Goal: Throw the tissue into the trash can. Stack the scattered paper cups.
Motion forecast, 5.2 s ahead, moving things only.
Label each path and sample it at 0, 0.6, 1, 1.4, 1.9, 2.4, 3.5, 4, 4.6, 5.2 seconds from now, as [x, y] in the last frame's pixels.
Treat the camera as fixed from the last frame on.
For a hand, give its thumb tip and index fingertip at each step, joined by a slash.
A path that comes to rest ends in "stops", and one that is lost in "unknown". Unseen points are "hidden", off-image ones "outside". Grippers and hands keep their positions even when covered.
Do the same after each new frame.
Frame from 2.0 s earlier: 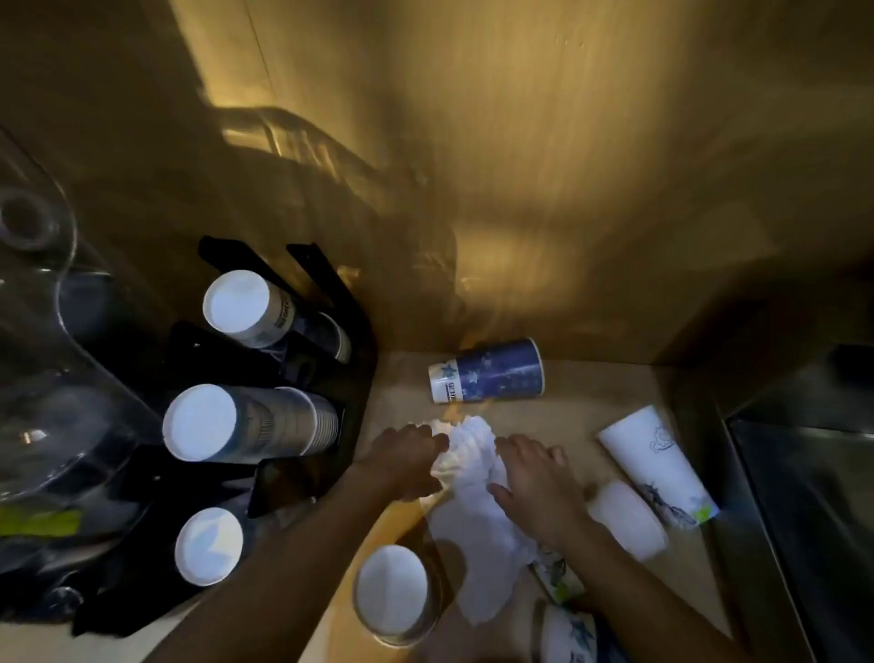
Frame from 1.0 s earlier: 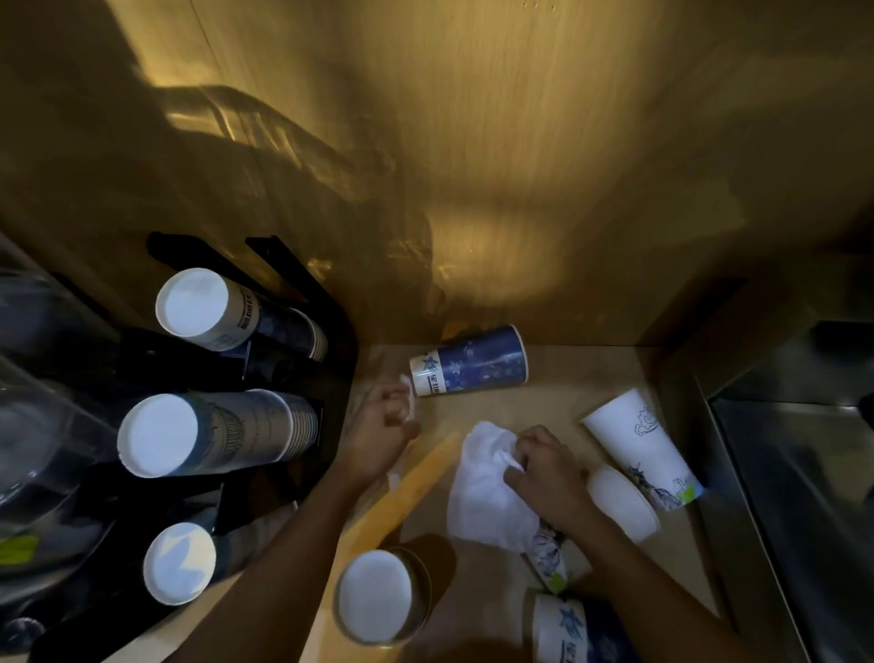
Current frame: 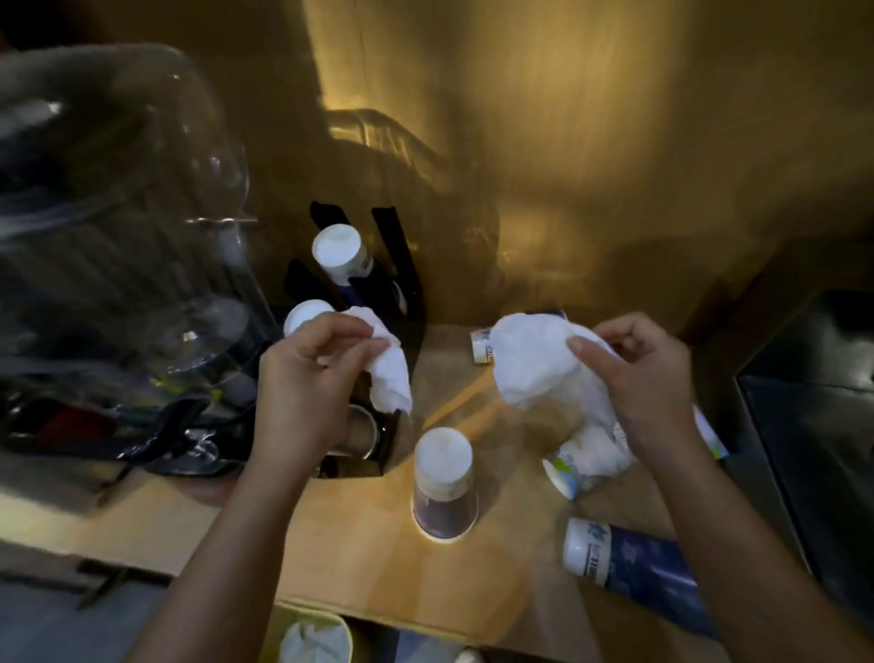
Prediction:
small white tissue: [386, 366] outside outside outside outside hidden hidden hidden hidden hidden
large white tissue: [544, 362] [412, 457] [182, 654] outside outside outside outside hidden hidden hidden
blue paper cup: [642, 571] [642, 571] [642, 571] [642, 571] [642, 571] [642, 571] [642, 571] [642, 571] [642, 571] [632, 553]
left hand: [383, 340]/[381, 334] outside outside outside outside outside [233, 558]/[244, 478] [585, 484]/[566, 430] [601, 547]/[594, 484] [584, 564]/[585, 508]
right hand: [567, 336]/[587, 341] [396, 536]/[422, 548] outside [203, 662]/outside outside outside/[183, 651] [273, 504]/[295, 438] [612, 469]/[618, 420] [608, 562]/[600, 492] [601, 572]/[593, 511]

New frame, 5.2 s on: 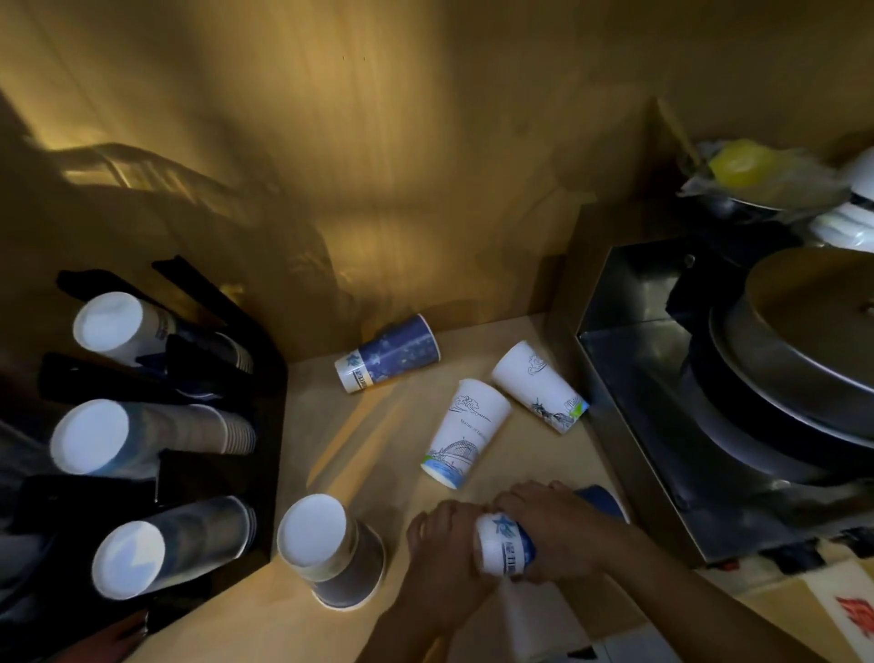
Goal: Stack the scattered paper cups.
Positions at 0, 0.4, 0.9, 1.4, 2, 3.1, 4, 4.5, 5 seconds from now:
blue paper cup: [388, 354] [388, 354] [388, 354] [394, 351] [390, 359] [379, 390] [389, 417] hidden hidden
blue paper cup: [535, 535] [511, 462] [516, 444] [514, 431] [509, 426] [503, 435] [436, 321] [398, 385] [374, 385]
left hand: [497, 567]/[486, 508] [520, 484]/[488, 419] [521, 422]/[497, 380] [372, 356]/[360, 339] [362, 396]/[337, 347] [390, 380]/[375, 342] [400, 413]/[390, 369] [379, 428]/[365, 385] [379, 383]/[373, 351]
right hand: [513, 568]/[493, 508] [490, 492]/[475, 424] [492, 464]/[499, 416] [497, 461]/[512, 410] [491, 450]/[509, 402] [486, 447]/[510, 404] [436, 339]/[483, 278] [381, 388]/[395, 333] [372, 392]/[367, 351]

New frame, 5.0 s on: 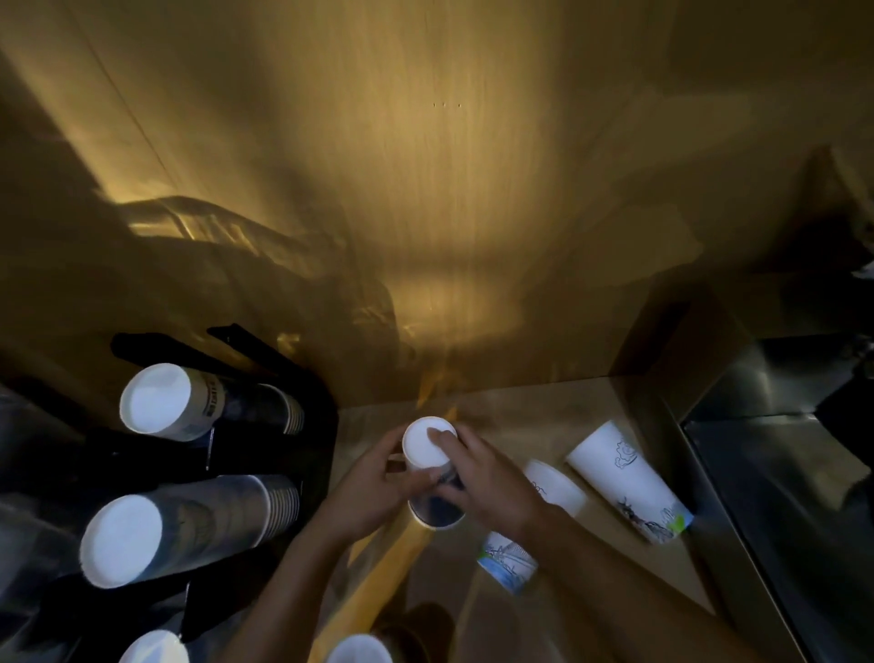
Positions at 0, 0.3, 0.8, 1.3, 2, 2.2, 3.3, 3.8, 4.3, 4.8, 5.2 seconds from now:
blue paper cup: [433, 472] [418, 457] stops
white paper cup with blue band: [526, 533] [526, 533] [526, 533] [568, 526] [532, 523] [535, 535] [550, 556] hidden hidden hidden hidden
white paper cup with green mark: [630, 481] [630, 481] [630, 481] [629, 474] [618, 478] [622, 482] [806, 554] [601, 613] [580, 545] [588, 487] [604, 534]
left hand: [439, 473]/[435, 431] [429, 458]/[418, 417] [415, 433]/[377, 394] [570, 526]/[537, 478] [527, 541]/[478, 497] [536, 527]/[494, 476] [582, 561]/[529, 507] [509, 574]/[498, 540] [545, 503]/[536, 480] [539, 450]/[535, 431] [519, 448]/[518, 444]
right hand: [429, 476]/[427, 424] [416, 463]/[413, 413] [482, 461]/[487, 402] [630, 508]/[645, 466] [625, 528]/[627, 470] [632, 531]/[632, 473] [686, 446]/[701, 374] [555, 560]/[547, 486] [564, 524]/[552, 486] [559, 473]/[553, 440] [571, 453]/[563, 416]

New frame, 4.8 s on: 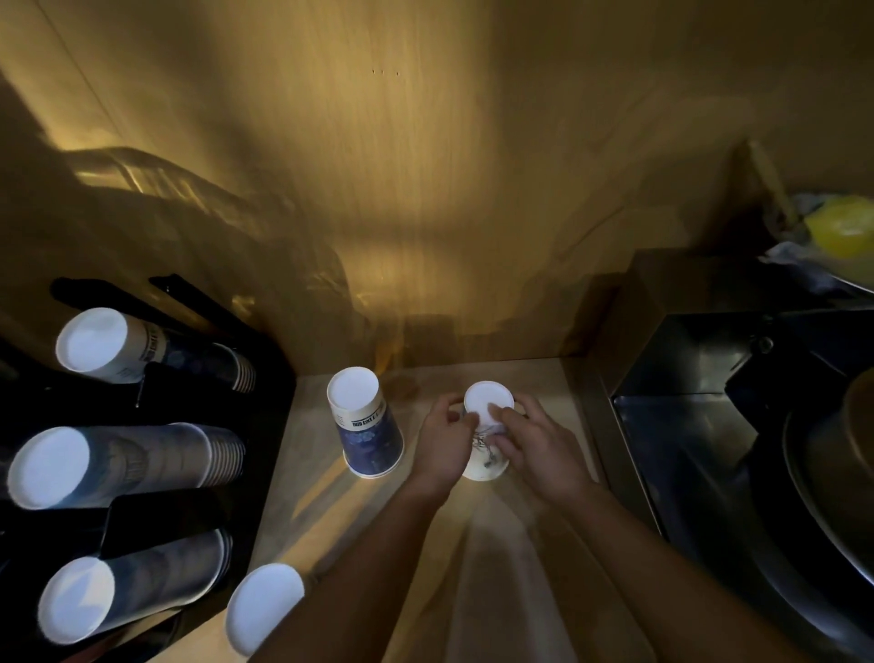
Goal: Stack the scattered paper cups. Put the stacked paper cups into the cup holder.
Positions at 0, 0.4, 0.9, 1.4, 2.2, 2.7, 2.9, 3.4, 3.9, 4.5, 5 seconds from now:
white paper cup with green mark: [486, 431] [476, 460] [420, 532] [420, 532] [420, 532] [420, 532] [420, 532] [420, 532] [420, 532] hidden hidden
large blue paper cup stack: [266, 607] [266, 607] [266, 607] outside outside [297, 648] [304, 651] [317, 579] [349, 579] [337, 598] [366, 584]
white printed paper cup: hidden hidden hidden hidden [322, 498] [373, 477] [396, 455] [410, 445] [467, 435] [485, 415] [485, 415]
large blue paper cup: hidden hidden hidden hidden hidden hidden hidden hidden [378, 512] [367, 516] [393, 498]
left hand: [474, 414]/[473, 397] [448, 408]/[449, 405] [294, 492]/[303, 509] [295, 611]/[324, 608] [338, 576]/[271, 498] [392, 559]/[337, 472] [392, 554]/[337, 470] [387, 572]/[334, 468] [417, 573]/[348, 483] [400, 573]/[334, 484] [424, 550]/[371, 464]
right hand: [491, 437]/[490, 407] [499, 416]/[496, 383] [378, 541]/[393, 544] [308, 600]/[300, 634] [354, 577]/[347, 502] [383, 495]/[386, 523] [421, 429]/[420, 461] [429, 501]/[396, 410] [463, 490]/[473, 410] [480, 436]/[515, 401] [414, 491]/[408, 490]

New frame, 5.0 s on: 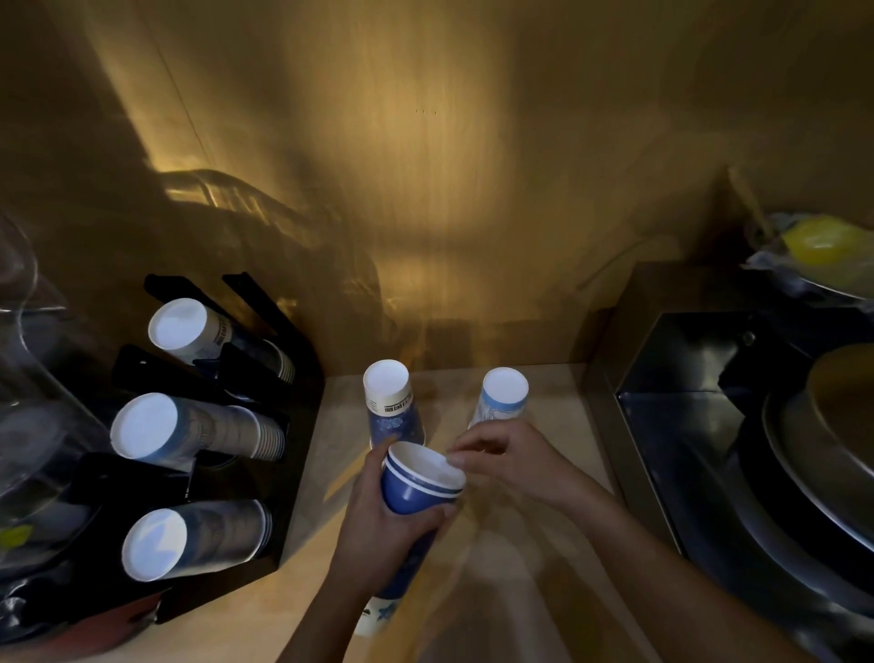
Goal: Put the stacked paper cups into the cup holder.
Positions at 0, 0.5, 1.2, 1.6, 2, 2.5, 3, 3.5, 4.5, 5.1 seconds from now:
large blue paper cup stack: [410, 522] [410, 534] [398, 550] [411, 555] [421, 442] [351, 478] [238, 447] [110, 235] [192, 339] [192, 338]
large blue paper cup: [425, 468] [420, 454] [433, 439] [416, 446] hidden hidden hidden hidden hidden hidden
left hand: [452, 512]/[406, 439] [456, 497]/[407, 439] [445, 510]/[396, 456] [424, 478]/[394, 445] [409, 532]/[386, 447] [408, 531]/[347, 471] [310, 523]/[237, 445] [39, 256]/[52, 221] [200, 347]/[186, 322] [366, 351]/[348, 313]
right hand: [446, 456]/[441, 454] [430, 460]/[432, 478] [460, 404]/[462, 428] [425, 441]/[427, 466] [441, 432]/[426, 440] [401, 458]/[384, 473] [274, 564]/[255, 418] [128, 347]/[125, 210] [207, 352]/[183, 291] [374, 337]/[384, 297]

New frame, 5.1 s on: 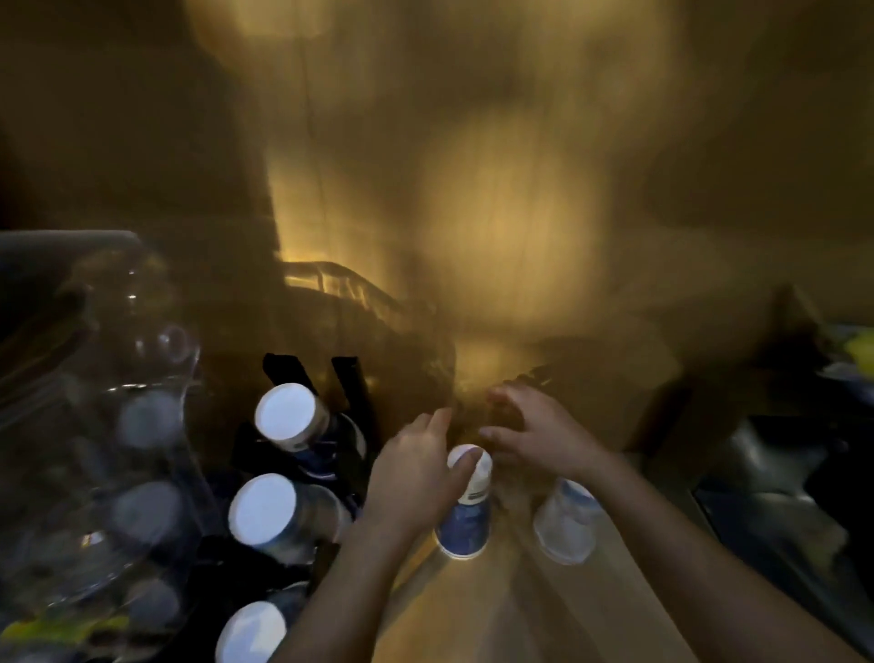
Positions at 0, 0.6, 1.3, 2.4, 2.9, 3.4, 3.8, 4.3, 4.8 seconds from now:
white printed paper cup: [569, 519] [582, 499] [588, 497] [327, 452] [251, 483] [268, 506] [284, 513] stops
left hand: [478, 441]/[453, 400] [593, 530]/[554, 477] [608, 547]/[568, 490] [364, 502]/[293, 416] [284, 506]/[241, 449] [277, 533]/[260, 470] [282, 504]/[274, 442] [466, 504]/[433, 446] [486, 545]/[441, 499]
right hand: [478, 425]/[481, 385] [571, 509]/[581, 460] [574, 519]/[591, 458] [306, 495]/[330, 340] [236, 518]/[233, 417] [262, 527]/[258, 479] [314, 482]/[308, 453] [440, 470]/[455, 404] [459, 507]/[468, 451]

